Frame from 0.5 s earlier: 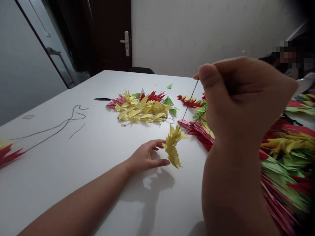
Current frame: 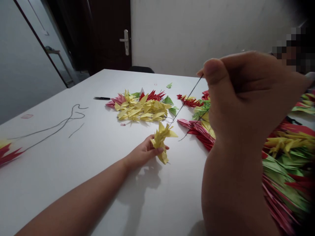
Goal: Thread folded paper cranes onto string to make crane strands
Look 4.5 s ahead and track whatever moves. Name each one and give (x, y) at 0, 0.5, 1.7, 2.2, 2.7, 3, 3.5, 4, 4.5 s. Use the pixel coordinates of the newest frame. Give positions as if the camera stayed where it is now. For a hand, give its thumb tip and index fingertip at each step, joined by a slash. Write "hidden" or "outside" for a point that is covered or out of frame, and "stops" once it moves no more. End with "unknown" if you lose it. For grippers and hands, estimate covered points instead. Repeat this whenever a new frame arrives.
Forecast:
yellow paper crane strand on dark string: (161, 140) (168, 137) (172, 139) (173, 141) (173, 140) (171, 138) (153, 136) (149, 130) (144, 135)
left hand: (166, 148)/(163, 140) (161, 142)/(163, 139) (167, 152)/(167, 144) (166, 152)/(165, 147) (166, 152)/(166, 147) (171, 155)/(160, 130) (163, 137)/(158, 125) (152, 131)/(151, 127) (146, 137)/(146, 130)
right hand: (215, 61)/(200, 80) (219, 57)/(205, 79) (249, 39)/(226, 62) (247, 39)/(226, 64) (257, 39)/(230, 60) (197, 64)/(186, 82) (157, 82)/(161, 95) (168, 87)/(171, 96) (181, 111)/(183, 113)

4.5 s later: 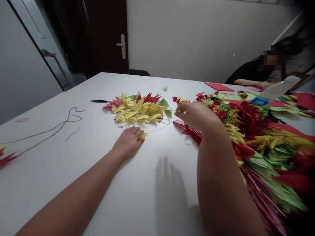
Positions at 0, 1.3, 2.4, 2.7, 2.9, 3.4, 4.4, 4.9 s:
yellow paper crane strand on dark string: (142, 136) (131, 134) (131, 133) (133, 133) (132, 133) (131, 136) (80, 147) outside
left hand: (143, 138)/(143, 131) (126, 139)/(123, 126) (123, 136)/(126, 133) (123, 136)/(128, 131) (124, 137)/(128, 132) (128, 139)/(131, 128) (78, 145)/(80, 143) outside
right hand: (176, 113)/(178, 114) (144, 120)/(145, 127) (140, 134)/(135, 129) (141, 134)/(134, 128) (142, 134)/(133, 129) (138, 136)/(130, 131) (102, 146)/(104, 146) (51, 121)/(47, 121)

